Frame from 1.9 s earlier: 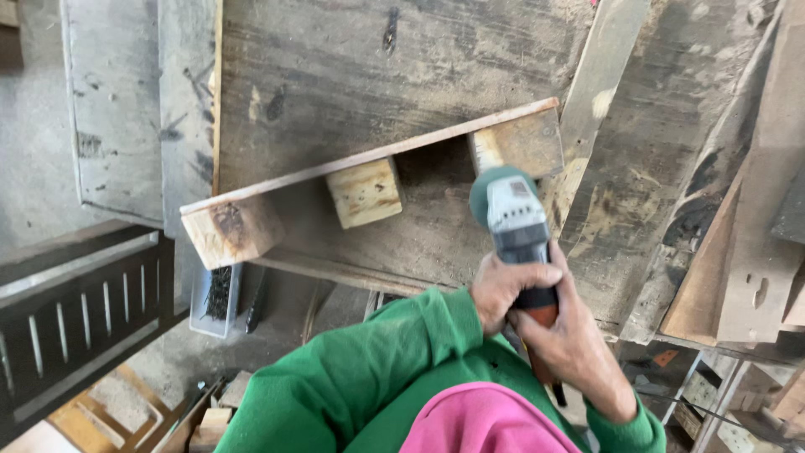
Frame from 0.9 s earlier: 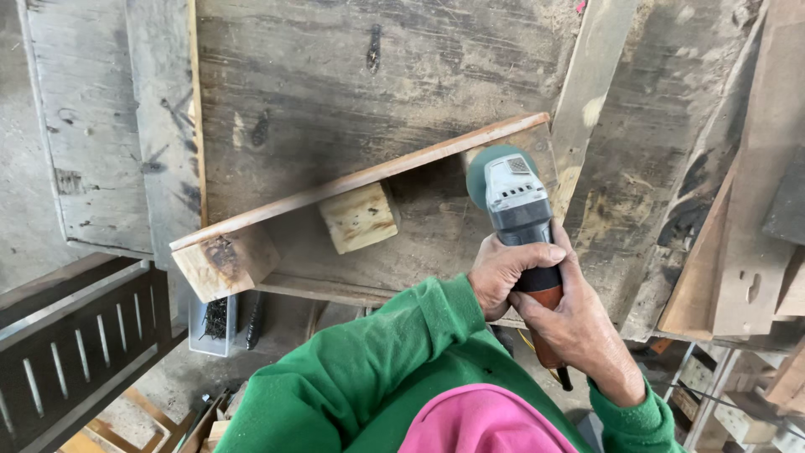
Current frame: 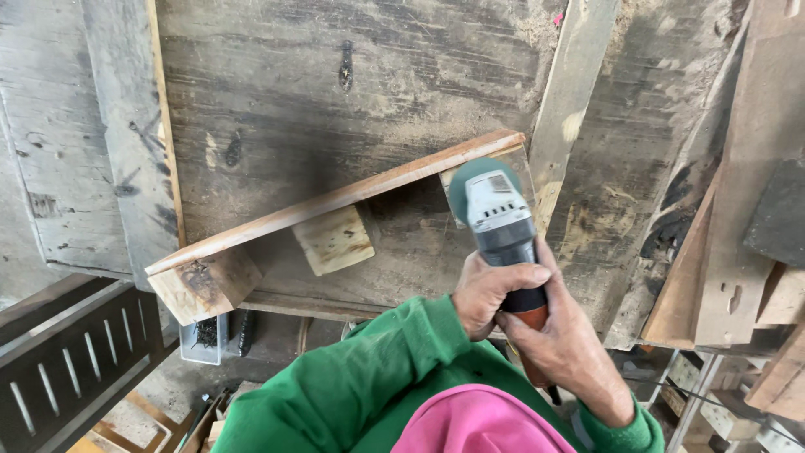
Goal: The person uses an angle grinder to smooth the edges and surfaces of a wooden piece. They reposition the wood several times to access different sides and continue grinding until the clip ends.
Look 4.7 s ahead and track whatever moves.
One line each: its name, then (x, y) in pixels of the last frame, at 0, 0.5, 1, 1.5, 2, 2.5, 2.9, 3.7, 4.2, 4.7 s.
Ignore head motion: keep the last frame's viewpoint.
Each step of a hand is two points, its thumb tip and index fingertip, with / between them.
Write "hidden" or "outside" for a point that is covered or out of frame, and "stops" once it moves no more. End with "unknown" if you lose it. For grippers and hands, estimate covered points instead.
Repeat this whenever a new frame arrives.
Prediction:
angle grinder: (509, 252) (536, 279) (548, 272) (546, 263) (534, 254) (510, 261) (505, 264) (526, 281) (547, 285) (554, 255)
left hand: (540, 272)/(539, 252) (565, 306)/(557, 272) (580, 291)/(578, 264) (580, 283)/(577, 263) (562, 280)/(563, 266) (540, 283)/(539, 266) (535, 290)/(539, 277) (557, 300)/(556, 288) (573, 303)/(575, 274) (584, 292)/(584, 277)
right hand: (503, 316)/(547, 235) (524, 339)/(573, 266) (531, 324)/(583, 248) (529, 323)/(580, 246) (528, 319)/(568, 242) (507, 325)/(546, 247) (501, 331)/(541, 251) (515, 338)/(559, 265) (525, 335)/(579, 267) (541, 326)/(584, 257)

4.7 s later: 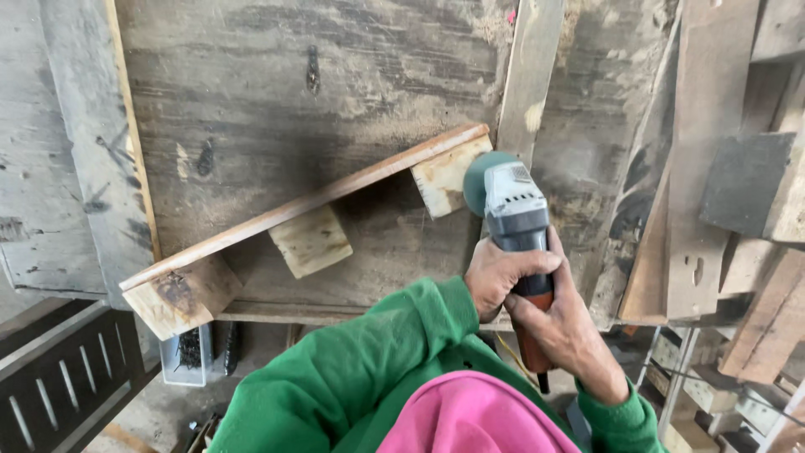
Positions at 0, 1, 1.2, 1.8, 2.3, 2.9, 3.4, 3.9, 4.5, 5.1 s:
angle grinder: (521, 239) (529, 254) (518, 274) (494, 288) (530, 277) (477, 283) (524, 272) (499, 276) (467, 264) (467, 289)
left hand: (550, 270)/(550, 258) (555, 284)/(556, 275) (544, 295)/(545, 276) (516, 308)/(515, 283) (553, 298)/(553, 272) (501, 303)/(500, 282) (548, 295)/(549, 268) (524, 298)/(521, 272) (491, 284)/(493, 265) (490, 312)/(490, 287)
right hand: (514, 308)/(550, 241) (516, 315)/(555, 251) (503, 327)/(544, 261) (485, 335)/(524, 269) (517, 321)/(558, 259) (466, 337)/(497, 266) (507, 322)/(553, 257) (488, 329)/(528, 258) (466, 326)/(499, 245) (465, 345)/(495, 273)

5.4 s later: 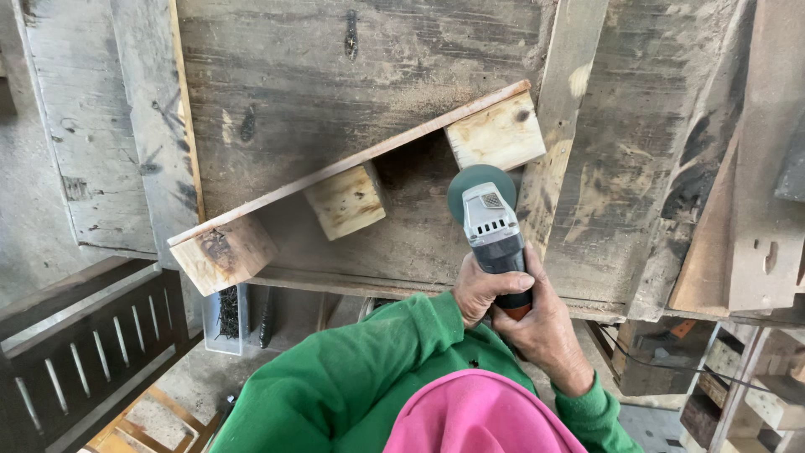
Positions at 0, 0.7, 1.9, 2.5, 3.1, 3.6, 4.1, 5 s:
angle grinder: (502, 260) (561, 249) (522, 173) (413, 215) (530, 257) (540, 287) (446, 308) (591, 342)
wooden plank with three blocks: (343, 185) (343, 185) (343, 185) (343, 185) (343, 185) (344, 164) (309, 141) (384, 165)
left hand: (525, 282)/(527, 259) (589, 273)/(590, 243) (558, 178)/(550, 161) (445, 222)/(442, 210) (532, 290)/(511, 229) (372, 213)/(333, 149) (313, 120)/(311, 95) (383, 200)/(409, 128)
right hand: (491, 308)/(534, 243) (543, 300)/(591, 232) (515, 236)/(549, 163) (431, 278)/(440, 196) (511, 278)/(535, 229) (504, 305)/(535, 264) (416, 330)/(447, 287) (571, 356)/(574, 320)

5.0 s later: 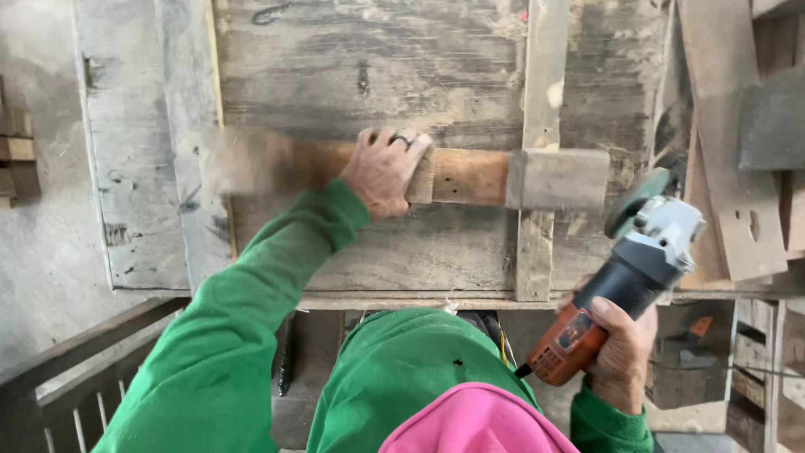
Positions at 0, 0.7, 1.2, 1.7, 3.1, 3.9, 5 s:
angle grinder: (616, 291) (550, 450) outside (472, 439) (470, 415) (477, 415) (477, 425)
wooden plank with three blocks: (407, 174) (454, 198) (466, 194) (480, 224) (479, 231) stops
left hand: (408, 205)/(427, 137) (452, 229)/(509, 212) (467, 330)/(530, 314) (546, 327)/(532, 314) (537, 315)/(521, 307) stops
right hand: (601, 303)/(597, 279) outside/(534, 431) outside (471, 436)/(479, 417) (473, 416)/(472, 397) (483, 412)/(478, 394) (479, 426)/(475, 402)

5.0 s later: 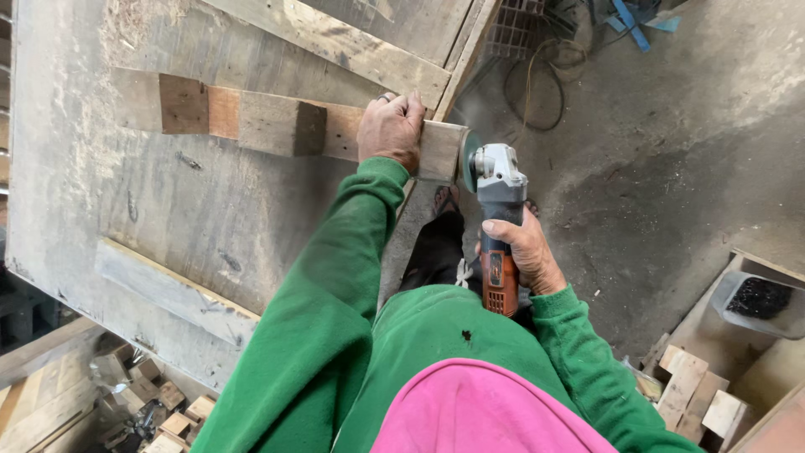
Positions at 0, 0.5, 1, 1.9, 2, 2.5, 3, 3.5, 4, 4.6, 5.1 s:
angle grinder: (501, 225) (487, 233) (479, 247) (474, 256) (476, 253) (484, 239) (500, 216) (505, 218) (500, 224) (485, 246) (482, 259)
left hand: (418, 94)/(411, 116) (415, 111)/(417, 102) (421, 112)/(421, 99) (418, 92)/(412, 111) (419, 96)/(412, 122) (420, 98)/(412, 118) (419, 94)/(409, 119) (417, 96)/(410, 120) (418, 94)/(415, 113) (418, 91)/(412, 115) (420, 95)/(411, 126)
right hand: (488, 224)/(489, 212) (478, 232)/(475, 218) (467, 249)/(471, 232) (465, 254)/(467, 242) (463, 251)/(458, 246) (475, 235)/(474, 232) (492, 214)/(488, 206) (498, 207)/(494, 207) (494, 218)/(487, 215) (477, 244)/(476, 233) (470, 259)/(469, 246)

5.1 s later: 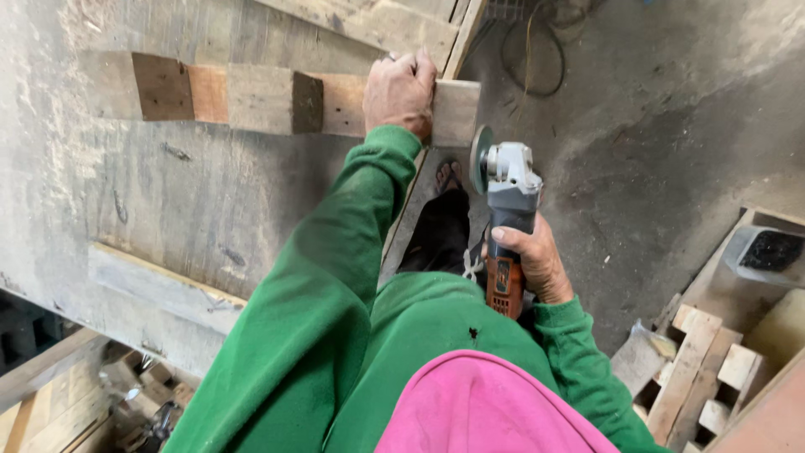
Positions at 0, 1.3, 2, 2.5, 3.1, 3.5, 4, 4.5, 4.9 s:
angle grinder: (509, 229) (528, 177) (536, 190) (539, 203) (535, 211) (524, 216) (527, 205) (527, 180) (531, 147)
wooden plank with three blocks: (269, 99) (276, 85) (283, 84) (284, 87) (287, 86) (286, 86) (286, 88) (269, 94) (274, 99)
left hand: (427, 52)/(418, 91) (427, 52)/(417, 83) (428, 47)/(421, 79) (427, 43)/(418, 78) (424, 41)/(415, 83) (424, 42)/(416, 80) (424, 43)/(414, 79) (424, 64)/(422, 69) (422, 58)/(416, 69)
right hand: (498, 229)/(492, 217) (523, 177)/(510, 180) (529, 186)/(516, 189) (533, 198)/(520, 205) (524, 216)/(520, 198) (514, 222)/(511, 205) (517, 207)/(511, 194) (519, 179)/(510, 182) (519, 157)/(502, 150)

